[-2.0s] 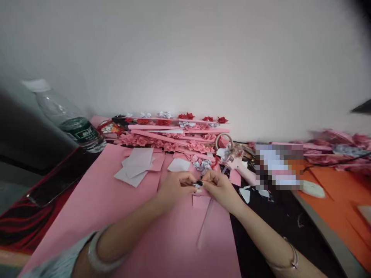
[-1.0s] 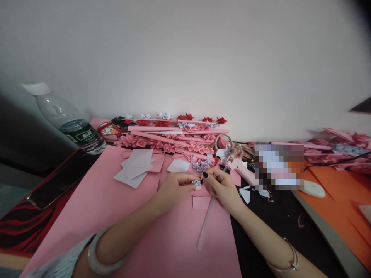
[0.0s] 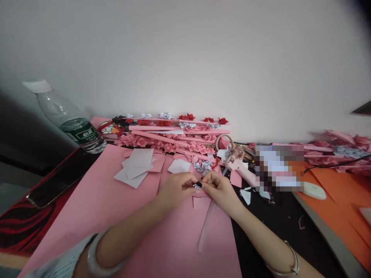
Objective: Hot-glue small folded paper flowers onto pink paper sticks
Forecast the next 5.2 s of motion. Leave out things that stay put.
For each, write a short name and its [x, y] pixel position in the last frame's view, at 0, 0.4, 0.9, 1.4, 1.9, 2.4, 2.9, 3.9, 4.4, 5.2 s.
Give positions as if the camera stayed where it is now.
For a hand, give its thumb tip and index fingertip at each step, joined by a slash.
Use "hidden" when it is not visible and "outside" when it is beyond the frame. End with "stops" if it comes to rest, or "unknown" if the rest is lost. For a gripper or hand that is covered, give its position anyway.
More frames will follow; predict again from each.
small white folded paper flower: [197, 187] [198, 187] [197, 183] [191, 177] [190, 177] [188, 173] [190, 173] [191, 175] [193, 178] [193, 179]
pink hot glue gun: [240, 168] [240, 168] [240, 168] [240, 168] [240, 168] [240, 168] [238, 169] hidden [237, 170] [224, 178]
left hand: [196, 189]/[198, 188] [196, 188]/[198, 190] [198, 188]/[200, 182] [196, 181]/[193, 177] [197, 180]/[189, 177] [194, 175]/[190, 171] [194, 177]/[190, 171] [196, 179]/[192, 174] [198, 183]/[195, 178] [196, 184]/[195, 178]
right hand: [200, 182]/[206, 186] [199, 182]/[206, 188] [209, 172]/[212, 182] [220, 167]/[217, 172] [221, 168]/[216, 173] [197, 200]/[201, 211] [239, 164]/[242, 156] unknown

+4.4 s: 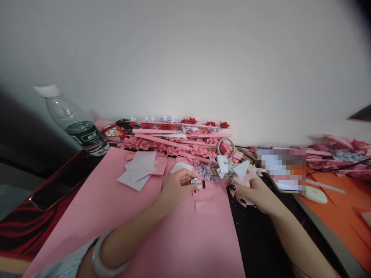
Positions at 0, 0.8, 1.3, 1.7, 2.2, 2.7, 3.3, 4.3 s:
small white folded paper flower: [195, 181] [196, 182] [196, 182] [195, 180] [195, 181] [201, 191] [202, 196] [205, 193]
pink hot glue gun: [239, 173] [226, 181] [225, 182] [237, 171] [241, 166] [247, 168] stops
left hand: [200, 186]/[198, 181] [199, 187]/[198, 181] [199, 187]/[197, 180] [197, 185]/[193, 177] [198, 186]/[193, 179] [205, 199]/[199, 185] [205, 204]/[201, 188] [199, 175]/[199, 180]
right hand: [229, 187]/[232, 187] [221, 193]/[224, 193] [221, 191]/[222, 191] [232, 179]/[229, 179] [249, 174]/[246, 160] [217, 192]/[212, 185] [211, 198]/[206, 195] [213, 193]/[212, 194]

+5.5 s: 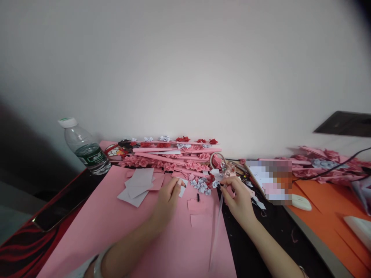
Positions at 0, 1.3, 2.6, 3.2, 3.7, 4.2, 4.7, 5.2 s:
tapered pink paper stick: hidden hidden hidden hidden hidden hidden [158, 168] [181, 186]
stack of white paper squares: [137, 186] [137, 186] [137, 186] [125, 187] [126, 188] [126, 187] [134, 191] [134, 191]
left hand: [181, 182]/[184, 190] [188, 189]/[189, 196] [168, 178]/[165, 172] [148, 173]/[153, 169] [151, 173]/[155, 174] [154, 173]/[157, 174] [157, 167]/[157, 165] [175, 173]/[170, 174]
right hand: [223, 185]/[222, 185] [216, 190]/[214, 191] [221, 185]/[219, 184] [221, 184]/[219, 185] [221, 185]/[219, 185] [221, 185]/[219, 184] [221, 185]/[219, 185] [208, 200]/[205, 201]

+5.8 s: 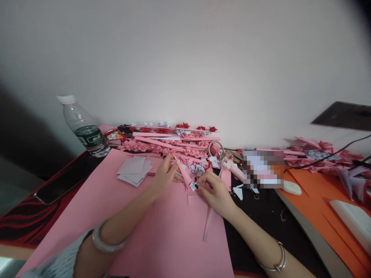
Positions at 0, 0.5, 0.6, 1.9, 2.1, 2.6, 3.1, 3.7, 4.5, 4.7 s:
small white folded paper flower: [194, 186] [204, 174] [205, 176] [205, 176] [205, 176] hidden hidden hidden hidden hidden
pink hot glue gun: [234, 168] [234, 168] [234, 168] [234, 168] [234, 168] [231, 165] [243, 153] [238, 170] [225, 178] [224, 178]
tapered pink paper stick: [183, 171] [182, 172] [181, 172] [179, 174] [180, 175] [183, 179] [188, 184] [189, 176] [186, 173] [186, 173]
left hand: [181, 161]/[178, 162] [183, 165]/[183, 168] [181, 164]/[181, 168] [181, 164]/[179, 171] [183, 165]/[179, 172] [186, 169]/[182, 171] [193, 176]/[191, 178] [190, 169]/[190, 174] [186, 165]/[186, 172] [186, 165]/[185, 172]
right hand: [201, 185]/[198, 185] [211, 174]/[209, 174] [219, 170]/[216, 168] [219, 166]/[213, 162] [225, 165]/[219, 160] [235, 174]/[236, 164] [240, 161]/[243, 154] [234, 178]/[239, 186] [224, 187]/[224, 194] [223, 187]/[224, 194]

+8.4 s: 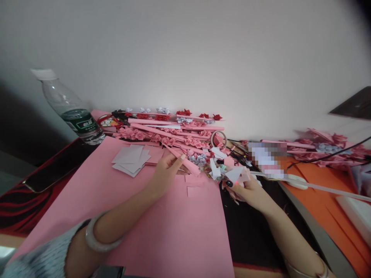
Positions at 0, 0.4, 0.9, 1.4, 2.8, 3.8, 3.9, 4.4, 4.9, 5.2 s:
pink hot glue gun: [230, 173] [228, 175] [228, 173] [228, 175] [228, 175] [246, 156] [243, 157] [233, 156] [239, 158] [239, 158]
tapered pink paper stick: [188, 164] [188, 164] [188, 165] [188, 165] [187, 165] [185, 161] [184, 160] [183, 159] stops
left hand: [188, 155]/[187, 163] [189, 156]/[187, 165] [188, 157]/[187, 165] [188, 157]/[187, 164] [189, 158]/[188, 165] [183, 152]/[184, 161] [181, 151]/[182, 159] stops
right hand: [227, 180]/[227, 186] [226, 183]/[232, 191] [226, 180]/[229, 187] [226, 181]/[229, 188] [228, 181]/[231, 189] [240, 166]/[236, 164] [242, 165]/[238, 157] [245, 163]/[241, 150] [210, 154]/[204, 155] [202, 150]/[197, 150]

